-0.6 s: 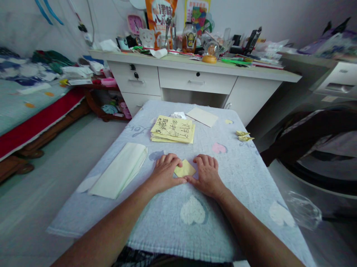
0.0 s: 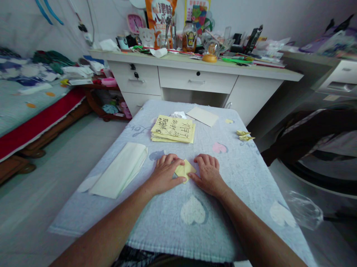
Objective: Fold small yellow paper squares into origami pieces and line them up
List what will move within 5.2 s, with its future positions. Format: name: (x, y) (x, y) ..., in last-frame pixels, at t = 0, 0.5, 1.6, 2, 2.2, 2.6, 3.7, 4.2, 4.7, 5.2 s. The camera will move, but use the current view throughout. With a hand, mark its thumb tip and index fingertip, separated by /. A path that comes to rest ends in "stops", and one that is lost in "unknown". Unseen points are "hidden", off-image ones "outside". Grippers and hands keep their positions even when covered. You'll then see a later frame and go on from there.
left hand: (184, 179)/(184, 166) (184, 184)/(188, 166) (183, 188)/(188, 166) (184, 184)/(188, 165) (185, 182)/(188, 165) (183, 171)/(186, 172) (183, 166)/(182, 153) (183, 168)/(185, 164) (183, 167)/(187, 164) (185, 168)/(189, 163)
right hand: (189, 174)/(194, 163) (188, 173)/(194, 163) (188, 181)/(185, 173) (188, 183)/(183, 172) (189, 179)/(185, 176) (191, 172)/(187, 173) (190, 169)/(192, 160) (195, 173)/(192, 163) (190, 181)/(185, 172) (189, 180)/(185, 173)

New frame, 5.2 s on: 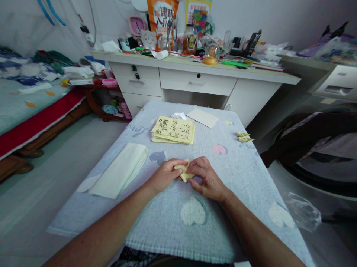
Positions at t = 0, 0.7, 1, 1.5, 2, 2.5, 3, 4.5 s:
left hand: (185, 169)/(189, 164) (186, 175)/(191, 164) (186, 176)/(189, 162) (185, 175)/(186, 175) (184, 177)/(187, 176) (180, 173)/(179, 175) (179, 171)/(178, 174) (177, 170)/(189, 168)
right hand: (189, 181)/(185, 174) (190, 179)/(187, 173) (191, 176)/(186, 171) (191, 174)/(186, 173) (195, 175)/(194, 177) (195, 171)/(195, 174) (194, 169)/(196, 172) (194, 169)/(197, 171)

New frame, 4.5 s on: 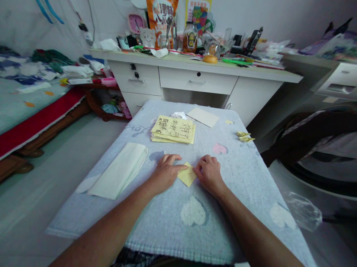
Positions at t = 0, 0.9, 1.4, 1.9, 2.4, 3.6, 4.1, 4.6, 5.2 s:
small yellow origami paper: (187, 175) (185, 176) (184, 175) (184, 175) (183, 174) (189, 174) (187, 176) (183, 157) (183, 161)
left hand: (177, 170)/(189, 168) (177, 170)/(187, 167) (179, 168)/(177, 167) (177, 171)/(176, 171) (174, 165)/(175, 165) (179, 173)/(183, 164) (187, 171)/(187, 171) (184, 163)/(183, 156) (184, 164)/(185, 163)
right hand: (195, 168)/(197, 171) (187, 170)/(189, 172) (186, 170)/(189, 172) (187, 170)/(189, 170) (185, 170)/(189, 169) (200, 167)/(197, 159) (191, 171)/(189, 168) (189, 169)/(192, 171) (189, 169)/(192, 172)

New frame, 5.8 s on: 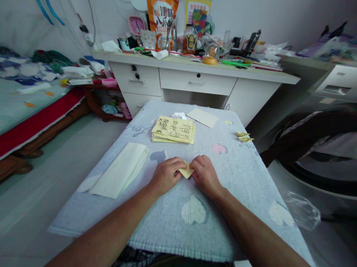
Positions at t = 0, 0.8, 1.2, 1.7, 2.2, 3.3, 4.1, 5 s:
left hand: (182, 172)/(188, 170) (180, 172)/(177, 174) (178, 168)/(176, 172) (177, 168)/(175, 172) (178, 171)/(190, 167) (176, 171)/(185, 163) (179, 170)/(176, 167) (171, 172)/(177, 168)
right hand: (196, 170)/(190, 170) (193, 170)/(191, 171) (193, 167)/(193, 170) (192, 167)/(194, 170) (191, 168)/(194, 170) (188, 169)/(189, 170) (184, 169)/(189, 168) (196, 168)/(198, 165)

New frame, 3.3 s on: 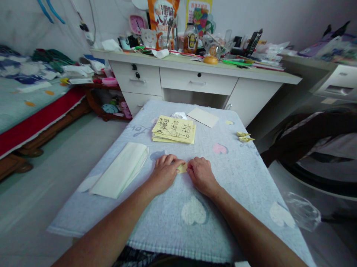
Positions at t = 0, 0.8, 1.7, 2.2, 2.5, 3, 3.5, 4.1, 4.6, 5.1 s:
small yellow origami paper: (183, 168) (183, 166) (184, 168) (185, 168) (185, 168) (189, 164) (191, 164) (192, 163) (192, 162) (186, 165)
left hand: (177, 171)/(186, 163) (179, 170)/(177, 167) (171, 172)/(177, 168) (186, 175)/(189, 165) (185, 171)/(188, 165) (187, 169)/(187, 162) (190, 172)/(189, 163) (189, 172)/(188, 162) (189, 169)/(188, 161) (186, 165)/(185, 157)
right hand: (189, 169)/(189, 170) (184, 169)/(189, 168) (197, 168)/(198, 165) (192, 173)/(189, 167) (192, 171)/(189, 167) (192, 165)/(199, 161) (189, 169)/(192, 168) (189, 169)/(193, 169) (190, 168)/(195, 168) (193, 167)/(188, 162)

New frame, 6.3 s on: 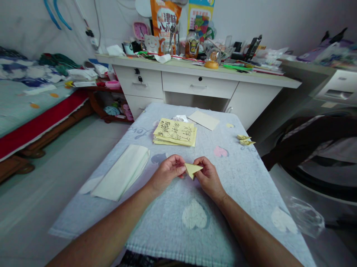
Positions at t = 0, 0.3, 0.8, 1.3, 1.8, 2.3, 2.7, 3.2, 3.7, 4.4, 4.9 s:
small yellow origami paper: (192, 170) (193, 174) (195, 172) (182, 172) (183, 173) (187, 168) (187, 168) (186, 171) (187, 171) (185, 177) (188, 173)
left hand: (187, 168)/(184, 165) (188, 168)/(186, 170) (192, 178)/(187, 163) (181, 170)/(183, 167) (182, 172)/(183, 169) (186, 171)/(185, 165) (186, 170)/(184, 164) (182, 172)/(185, 168) (188, 169)/(186, 162) (187, 168)/(185, 172) (185, 170)/(186, 168)
right hand: (194, 170)/(195, 167) (191, 174)/(191, 171) (194, 173)/(192, 170) (188, 181)/(186, 173) (191, 180)/(189, 176) (186, 175)/(190, 165) (185, 176)/(188, 163) (191, 176)/(191, 171) (190, 171)/(193, 165) (187, 175)/(187, 174) (195, 172)/(192, 172)

